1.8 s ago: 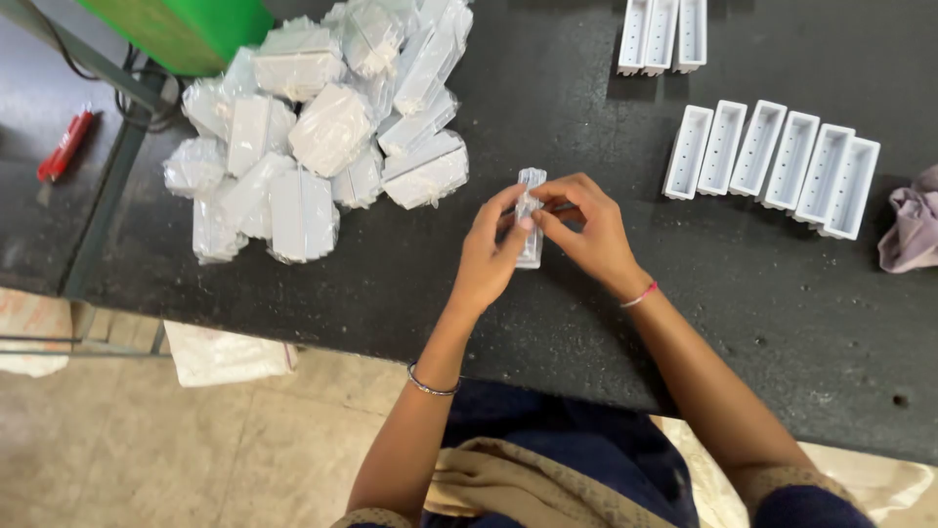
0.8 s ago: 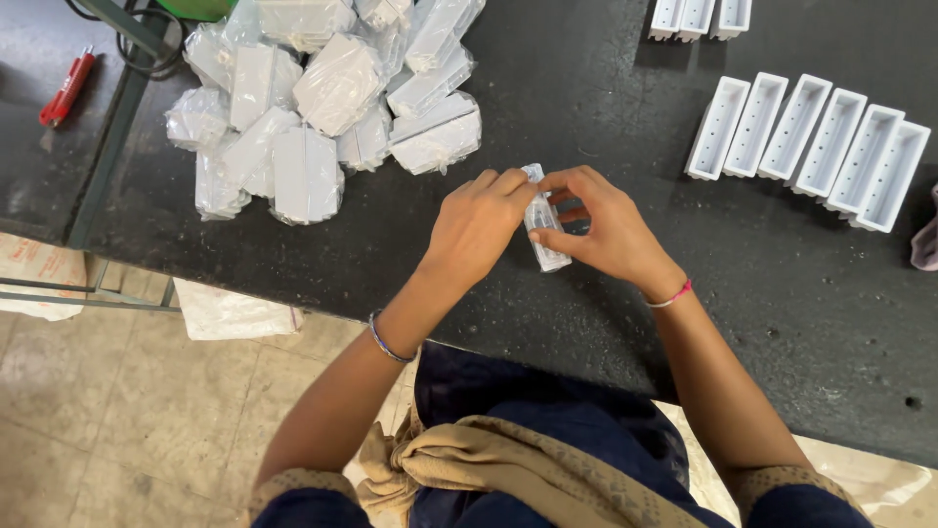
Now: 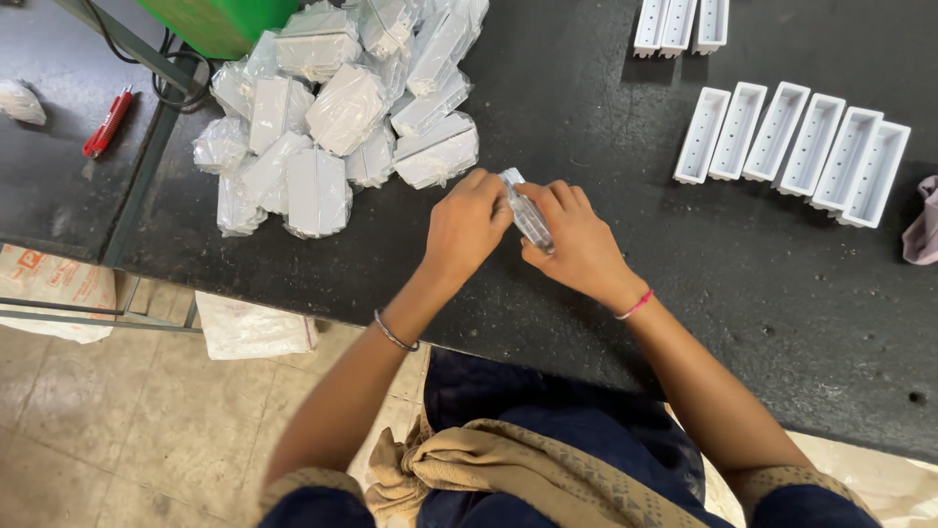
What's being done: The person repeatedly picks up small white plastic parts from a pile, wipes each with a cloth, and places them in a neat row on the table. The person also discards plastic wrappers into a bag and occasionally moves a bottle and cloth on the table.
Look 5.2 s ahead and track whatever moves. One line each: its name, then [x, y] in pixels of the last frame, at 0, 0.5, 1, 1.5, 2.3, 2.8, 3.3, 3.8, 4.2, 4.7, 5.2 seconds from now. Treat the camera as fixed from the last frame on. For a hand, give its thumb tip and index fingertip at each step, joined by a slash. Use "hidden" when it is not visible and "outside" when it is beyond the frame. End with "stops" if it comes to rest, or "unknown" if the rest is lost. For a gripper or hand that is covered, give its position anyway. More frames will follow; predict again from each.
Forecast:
white plastic tray part: [529, 213] [521, 212] [530, 209] [531, 203] [529, 212] [526, 208] [518, 205] [524, 206] [524, 210] [534, 202] [556, 236]
white plastic tray part: [522, 217] [512, 218] [523, 215] [524, 209] [523, 217] [520, 214] [511, 209] [517, 211] [518, 215] [525, 208] [547, 240]
clear plastic wrapper: [525, 211] [515, 212] [526, 209] [526, 203] [525, 212] [521, 208] [512, 205] [520, 206] [520, 209] [526, 202] [549, 236]
left hand: [506, 202]/[501, 197] [494, 216]/[494, 203] [509, 212]/[499, 202] [519, 210]/[505, 201] [501, 208]/[504, 200] [506, 208]/[497, 201] [501, 203]/[492, 202] [502, 204]/[502, 202] [504, 208]/[501, 204] [509, 196]/[511, 191] [530, 214]/[533, 215]
right hand: [527, 246]/[520, 188] [523, 242]/[521, 201] [527, 232]/[531, 199] [532, 227]/[536, 195] [526, 234]/[528, 198] [527, 233]/[527, 199] [525, 235]/[526, 200] [527, 233]/[531, 202] [526, 235]/[529, 203] [537, 227]/[540, 199] [542, 260]/[560, 222]

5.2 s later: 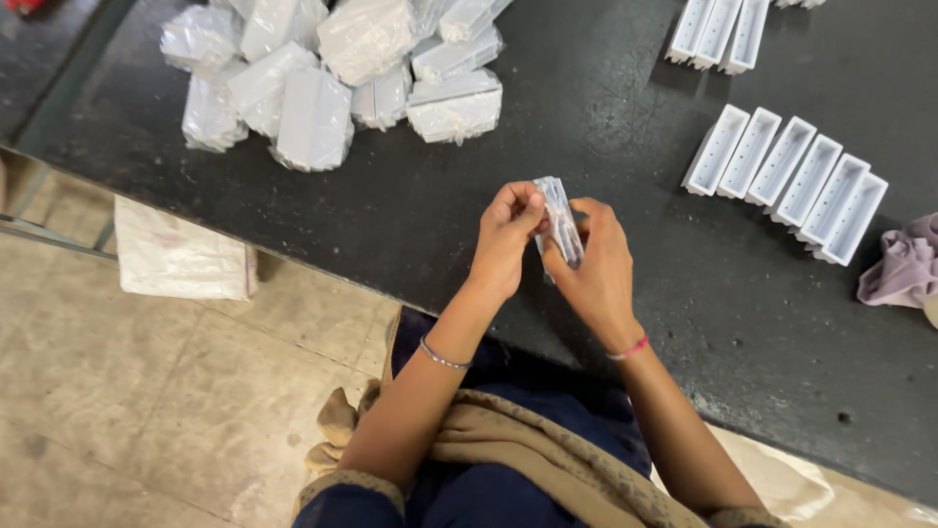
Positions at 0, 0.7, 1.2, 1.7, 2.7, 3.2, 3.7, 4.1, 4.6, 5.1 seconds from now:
white plastic tray part: [564, 220] [555, 245] [555, 242] [554, 227] [545, 233] [543, 238] [569, 255] [553, 246] [541, 242] [556, 251]
white plastic tray part: [554, 223] [548, 247] [550, 243] [550, 224] [544, 219] [537, 226] [559, 255] [539, 245] [530, 246] [540, 253]
left hand: [542, 193]/[543, 195] [563, 235]/[549, 212] [557, 242]/[551, 232] [548, 221]/[544, 216] [528, 177]/[525, 176] [533, 187]/[539, 179] [555, 223]/[545, 202] [530, 216]/[533, 201] [514, 182]/[510, 180] [530, 189]/[523, 171]
right hand: [547, 241]/[573, 207] [576, 232]/[579, 223] [583, 230]/[580, 213] [571, 222]/[574, 209] [559, 239]/[577, 231] [568, 244]/[580, 231] [593, 211]/[593, 202] [627, 233]/[610, 239] [547, 268]/[558, 257] [553, 255]/[568, 203]

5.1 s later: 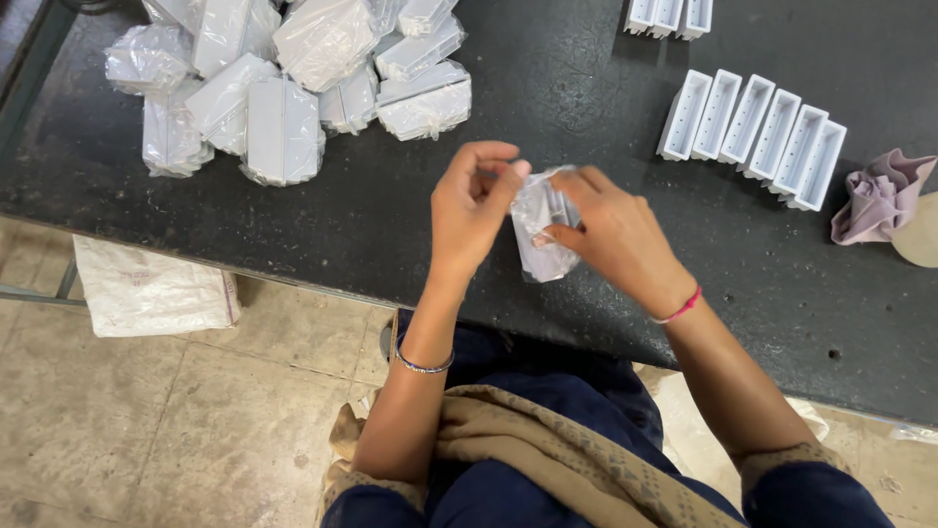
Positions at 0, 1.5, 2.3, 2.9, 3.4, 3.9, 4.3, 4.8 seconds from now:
white plastic tray part: [551, 230] [564, 241] [601, 145] [654, 113] stops
white plastic tray part: [533, 235] [481, 226] [471, 218] [495, 224] [517, 245] [534, 262] [549, 260] [659, 222]
clear plastic wrapper: [544, 217] [526, 211] [512, 205] [535, 214] [562, 251] [574, 261] [493, 232] [489, 238]
left hand: [515, 173]/[506, 156] [459, 191]/[480, 190] [439, 185]/[469, 180] [461, 190]/[489, 188] [501, 204]/[514, 203] [520, 219]/[524, 217] [443, 194]/[448, 199] [436, 204]/[426, 195]
right hand: [546, 235]/[554, 182] [583, 244]/[589, 191] [595, 194]/[610, 187] [583, 223]/[564, 210] [543, 266]/[550, 207] [542, 260]/[556, 220] [562, 267]/[572, 219] [700, 218]/[691, 224]

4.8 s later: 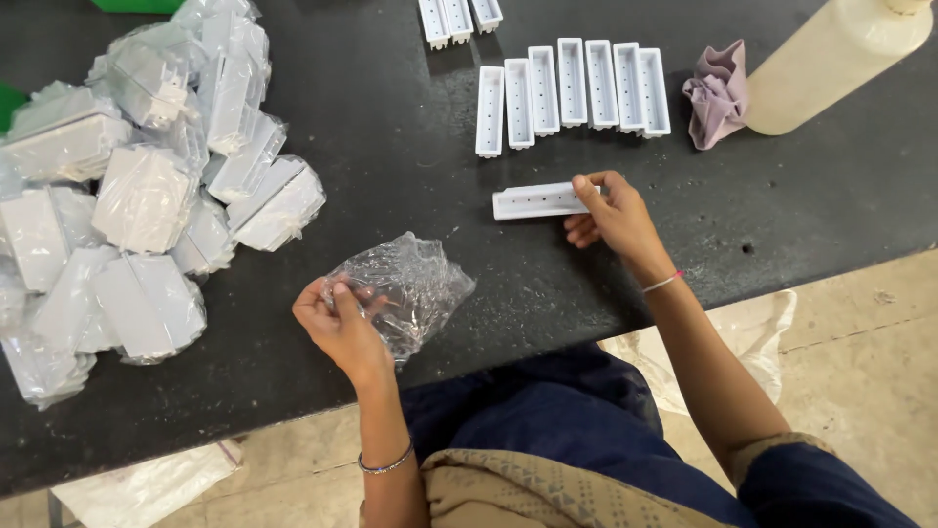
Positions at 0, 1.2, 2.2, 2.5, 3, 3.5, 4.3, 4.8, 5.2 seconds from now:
white plastic tray part: [547, 201] [551, 174] stops
clear plastic wrapper: [406, 290] [586, 277] hidden hidden hidden hidden hidden hidden hidden
white woven sack: [718, 352] [718, 352] [704, 366] [712, 365] [727, 379] [687, 396] [710, 425] [794, 496] [740, 419]
left hand: [339, 287]/[327, 282] [564, 325]/[575, 296] [413, 396]/[394, 382] [425, 391]/[409, 379] [438, 400]/[421, 386] [526, 390]/[510, 385] [644, 355]/[674, 343] [691, 407]/[742, 390] [667, 333]/[705, 311]
right hand: [579, 181]/[578, 186] [614, 311]/[601, 274] [689, 371]/[701, 366] [693, 322]/[695, 323] [648, 315]/[645, 316] [621, 366]/[618, 364] [686, 460]/[728, 441] [612, 374]/[633, 353] [620, 360]/[621, 353]

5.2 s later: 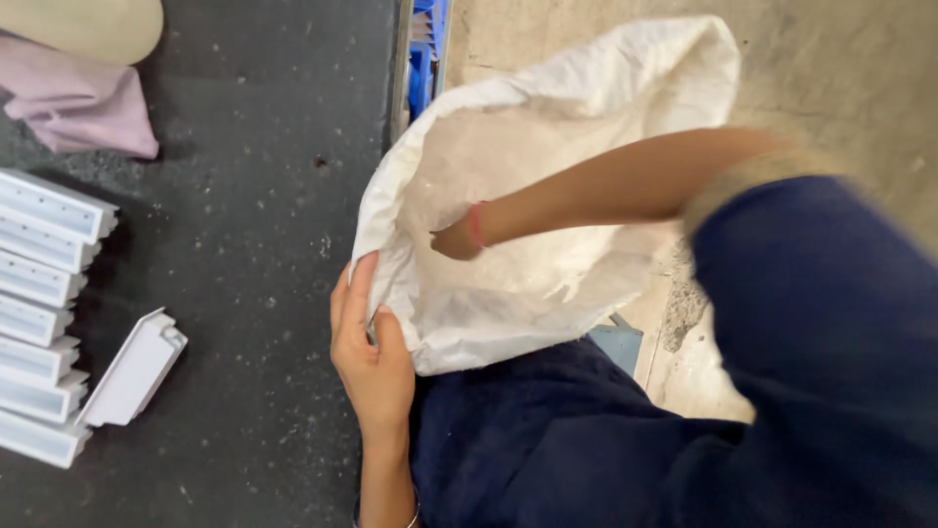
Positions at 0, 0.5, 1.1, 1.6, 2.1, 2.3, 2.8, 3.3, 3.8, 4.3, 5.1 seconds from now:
white woven sack: [535, 205] [570, 230] [531, 257] [532, 225] [566, 172] [593, 148] [548, 97] [490, 112] [490, 103] [490, 136] [489, 139]
left hand: [380, 315]/[373, 257] [411, 343]/[401, 284] [390, 388]/[382, 328] [397, 343]/[398, 282] [554, 319]/[540, 242] [580, 322]/[558, 278] [471, 227]/[473, 231] [446, 251]/[442, 231] [442, 398]/[441, 356] [400, 492]/[377, 443] [354, 497]/[357, 486]
right hand: [449, 255]/[445, 245] [525, 291]/[463, 228] [501, 264]/[458, 243] [570, 125]/[548, 70] [626, 11]/[620, 6] outside outside [514, 149]/[562, 86] [481, 184]/[466, 154] [465, 217]/[443, 188] [454, 228]/[451, 219]

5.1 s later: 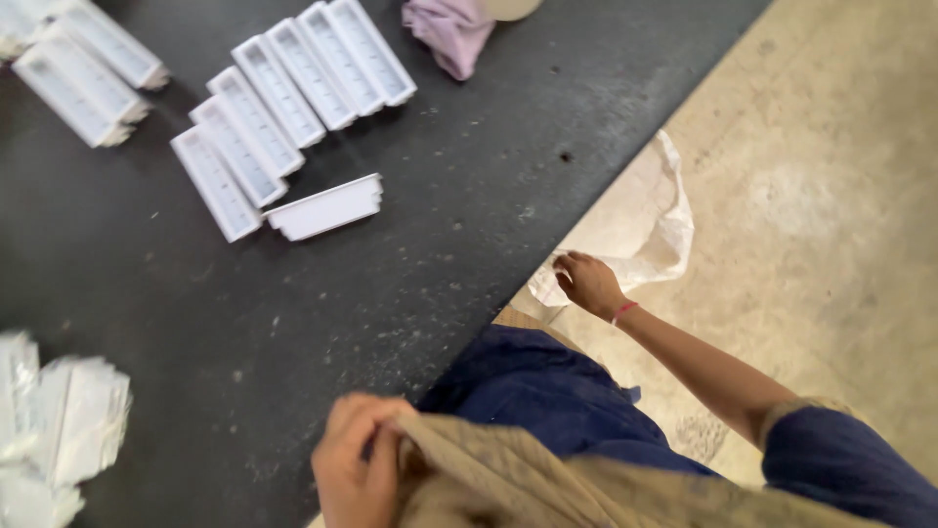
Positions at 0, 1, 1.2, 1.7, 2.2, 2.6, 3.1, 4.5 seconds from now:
white plastic tray part: [324, 208] [324, 208] [324, 208] [324, 208] [321, 235] [258, 263] [200, 292] [193, 297]
white woven sack: [630, 227] [614, 240] stops
lilac cloth: [448, 32] [448, 32] [448, 32] [448, 32] [448, 32] [448, 32] outside hidden
translucent plastic bottle: [510, 7] [510, 7] [510, 7] [510, 7] [510, 7] [510, 7] [510, 7] outside
left hand: [410, 426]/[420, 417] [329, 265]/[327, 247] [217, 265]/[209, 247] [161, 235]/[149, 227] [168, 242]/[168, 233] [215, 267]/[230, 236] [144, 315]/[168, 271] [148, 314]/[166, 278]
right hand: [556, 276]/[556, 267] [361, 302]/[350, 287] [341, 296]/[329, 288] [408, 218]/[399, 205] [342, 250]/[328, 203] [325, 123]/[306, 91] [409, 23]/outside outside

